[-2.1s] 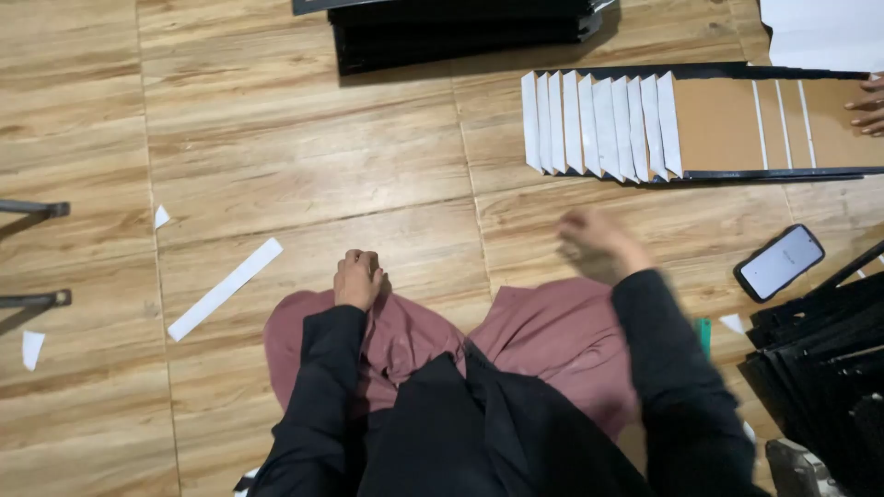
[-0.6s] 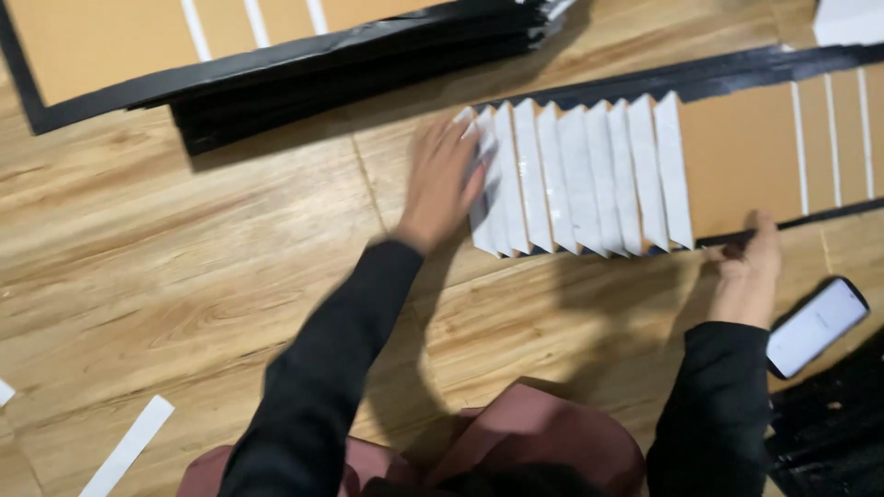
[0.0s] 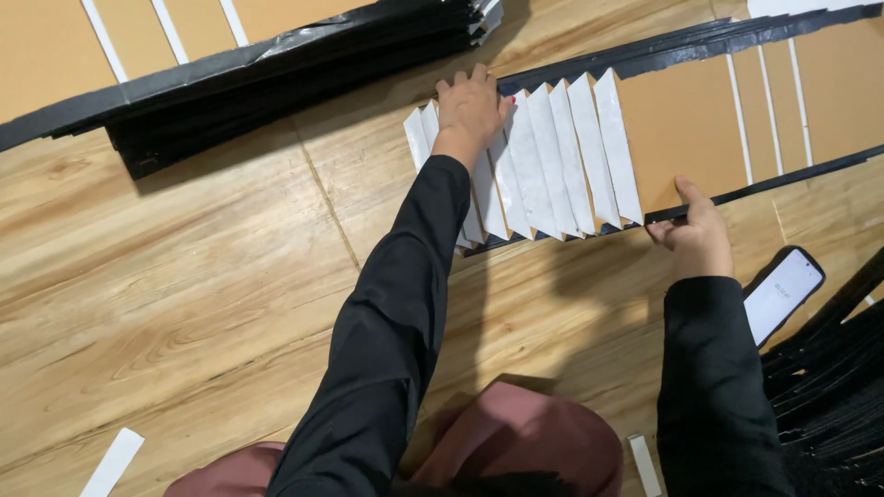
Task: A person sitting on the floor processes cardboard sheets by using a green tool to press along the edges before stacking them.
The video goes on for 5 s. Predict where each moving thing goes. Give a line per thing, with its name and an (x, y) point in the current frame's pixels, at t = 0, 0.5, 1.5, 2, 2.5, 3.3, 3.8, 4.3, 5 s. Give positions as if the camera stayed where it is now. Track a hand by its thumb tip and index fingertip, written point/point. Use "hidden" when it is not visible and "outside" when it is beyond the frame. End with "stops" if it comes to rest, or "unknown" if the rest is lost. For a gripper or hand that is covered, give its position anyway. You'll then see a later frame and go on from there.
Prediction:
stack of black-edged cardboard sheets: (677, 141) (664, 137) (577, 185) (414, 327) (415, 303) (431, 356) (115, 486) outside (338, 353)
black-edged cardboard sheet: (760, 117) (750, 118) (650, 155) (495, 310) (482, 291) (486, 396) outside outside (193, 417)
left hand: (510, 97)/(487, 88) (504, 114)/(476, 93) (401, 174)/(383, 181) (273, 300)/(224, 270) (258, 310)/(223, 293) (85, 408)/(108, 391) outside outside (231, 490)/(239, 477)
right hand: (676, 179)/(682, 204) (669, 176)/(670, 198) (574, 215)/(583, 220) (420, 380)/(447, 348) (367, 262)/(333, 212) (388, 361)/(373, 328) outside/(8, 473) unknown

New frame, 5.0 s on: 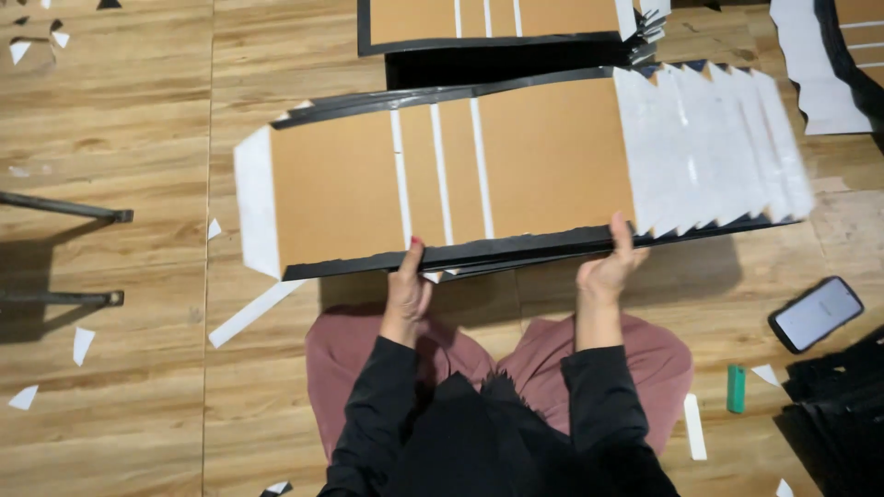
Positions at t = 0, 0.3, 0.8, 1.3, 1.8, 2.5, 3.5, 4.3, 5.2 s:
stack of black-edged cardboard sheets: (525, 168) (522, 189) stops
green pressing tool: (736, 388) (736, 388) (736, 388) (736, 388) (736, 388) (740, 385) (451, 208) (604, 212) (544, 175)
black-edged cardboard sheet: (442, 173) (446, 210) (434, 218) (380, 235) (369, 237) (378, 234) (338, 212) (318, 215) (318, 215)
black-edged cardboard sheet: hidden hidden hidden (502, 192) (502, 192) (502, 192) (502, 192) (457, 198) (431, 203)
left hand: (421, 247)/(420, 250) (417, 261)/(392, 285) (457, 294)/(444, 250) (398, 280)/(385, 254) (487, 243)/(492, 237) (453, 254)/(475, 233) (447, 252)/(451, 238) (474, 210)/(485, 187) (518, 226)/(538, 205)
right hand: (618, 215)/(640, 224) (580, 243)/(598, 246) (544, 250)/(545, 253) (487, 265)/(510, 247) (481, 268)/(490, 248) (718, 393)/(751, 389) (458, 208)/(458, 208) (601, 215)/(613, 206) (538, 182)/(543, 167)

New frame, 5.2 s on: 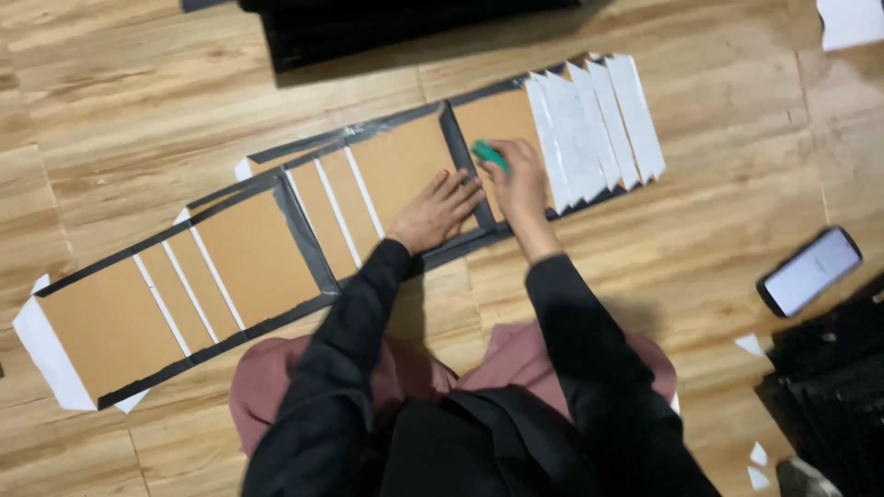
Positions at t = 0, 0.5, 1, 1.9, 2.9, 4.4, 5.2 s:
green pressing tool: (490, 156) (479, 185) (570, 198) (566, 170) (460, 166) (630, 166) (609, 168)
black-edged cardboard sheet: (352, 204) (347, 204) (299, 219) (257, 219) stops
black-edged cardboard sheet: (490, 131) (490, 131) (427, 180) (389, 183) (363, 184) (343, 193) (343, 193)
left hand: (466, 217)/(487, 190) (463, 215)/(475, 191) (411, 231)/(418, 221) (466, 205)/(478, 199) (456, 200)/(449, 198) (522, 195)/(532, 176) (473, 218)/(507, 183)
right hand: (484, 162)/(489, 142) (481, 189)/(483, 183) (569, 195)/(579, 183) (564, 170)/(573, 157) (461, 173)/(466, 164) (635, 158)/(646, 149) (613, 163)/(626, 154)

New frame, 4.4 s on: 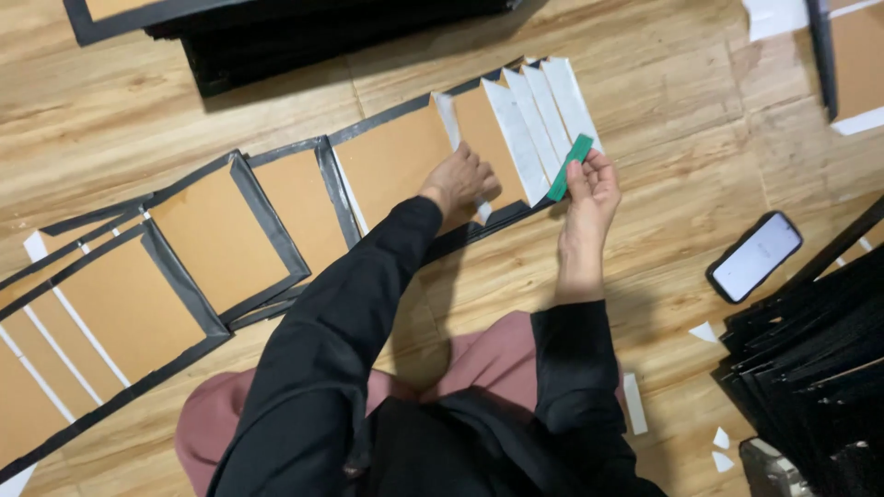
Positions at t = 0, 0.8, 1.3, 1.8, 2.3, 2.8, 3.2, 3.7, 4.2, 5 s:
green pressing tool: (570, 167) (552, 169) (471, 178) (426, 126) (468, 245) (600, 169) (597, 163) (613, 164) (616, 161) (561, 168)
black-edged cardboard sheet: (387, 166) (369, 179) (374, 176) (359, 177) (373, 190) (330, 209) stops
left hand: (475, 200)/(483, 180) (423, 228)/(454, 191) (439, 227)/(450, 196) (434, 226)/(436, 201) (437, 233)/(463, 204) (503, 183)/(521, 172) (530, 184)/(542, 185) (526, 186)/(538, 179) (541, 187)/(546, 190) (479, 238)/(498, 209)
right hand: (573, 159)/(585, 149) (555, 164)/(567, 154) (465, 188)/(469, 171) (431, 140)/(432, 127) (471, 251)/(471, 235) (598, 163)/(616, 156) (602, 156)/(617, 146) (618, 159)/(630, 151) (620, 158)/(633, 150) (560, 167)/(575, 155)

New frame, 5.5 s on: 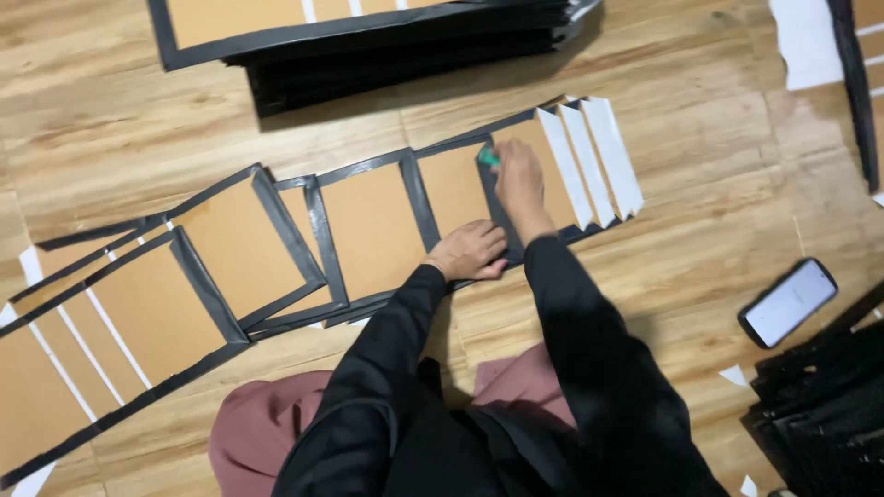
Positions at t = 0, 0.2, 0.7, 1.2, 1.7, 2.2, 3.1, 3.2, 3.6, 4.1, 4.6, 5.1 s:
green pressing tool: (490, 159) (484, 152) (504, 261) (608, 210) (635, 200) (635, 205) (631, 199) (630, 204) (600, 205) (487, 149) (508, 224) (528, 252)
black-edged cardboard sheet: (453, 191) (452, 191) (452, 191) (426, 194) stops
black-edged cardboard sheet: hidden hidden hidden (484, 177) (476, 170) (477, 169) (486, 169) (483, 170) (461, 185) stops
left hand: (507, 266)/(498, 250) (507, 262)/(498, 247) (497, 238)/(526, 215) (508, 219)/(516, 205) (557, 194)/(571, 193) (553, 197)/(562, 191) (532, 220)/(549, 199) (531, 230)/(550, 202) (500, 252)/(515, 218) (497, 246)/(507, 221) (492, 235)/(504, 209) (499, 238)/(513, 224)
right hand: (495, 172)/(497, 159) (489, 164)/(490, 151) (508, 272)/(509, 261) (605, 207)/(621, 199) (635, 196)/(654, 188) (634, 201)/(652, 191) (631, 196)/(649, 187) (630, 197)/(647, 189) (597, 202)/(614, 192) (490, 163)/(493, 150) (504, 228)/(508, 217) (528, 265)/(535, 252)

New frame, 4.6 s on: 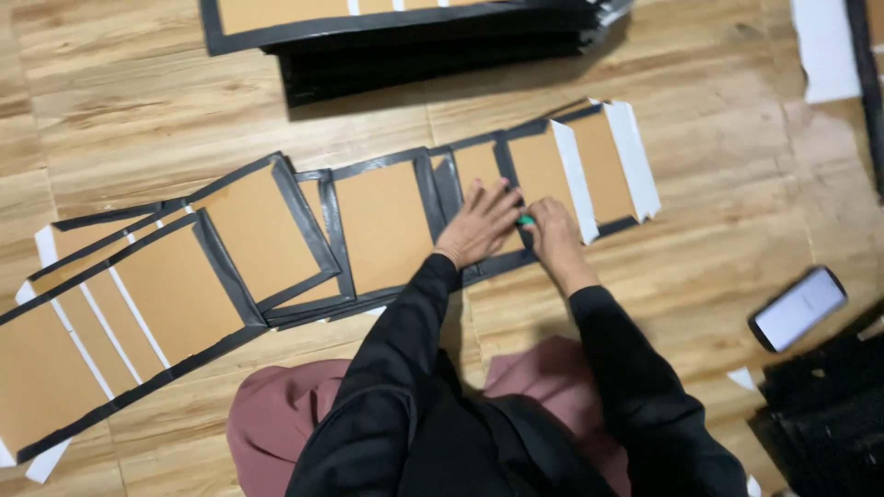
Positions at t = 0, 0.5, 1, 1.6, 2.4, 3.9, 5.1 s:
green pressing tool: (526, 221) (545, 249) (539, 222) (480, 250) (541, 234) (624, 204) (572, 199)
black-edged cardboard sheet: (380, 225) (380, 225) (377, 217) (373, 210) (407, 210) (370, 218) (370, 218)
black-edged cardboard sheet: (446, 191) (446, 191) (445, 197) (446, 203) (476, 175) (435, 184) (435, 184)
black-edged cardboard sheet: (479, 173) (478, 176) (477, 199) (477, 199) hidden hidden hidden
black-edged cardboard sheet: (539, 173) (539, 173) (539, 173) (539, 173) (539, 173) (477, 182) (470, 185)
left hand: (511, 230)/(524, 205) (516, 234)/(531, 221) (456, 259)/(473, 236) (425, 269)/(447, 253) (476, 246)/(512, 230) (509, 224)/(523, 226) (488, 246)/(511, 224)
right hand: (523, 224)/(527, 214) (545, 261)/(552, 249) (536, 232)/(544, 220) (464, 261)/(477, 257) (527, 238)/(538, 222) (600, 200)/(608, 188) (565, 206)/(570, 189)

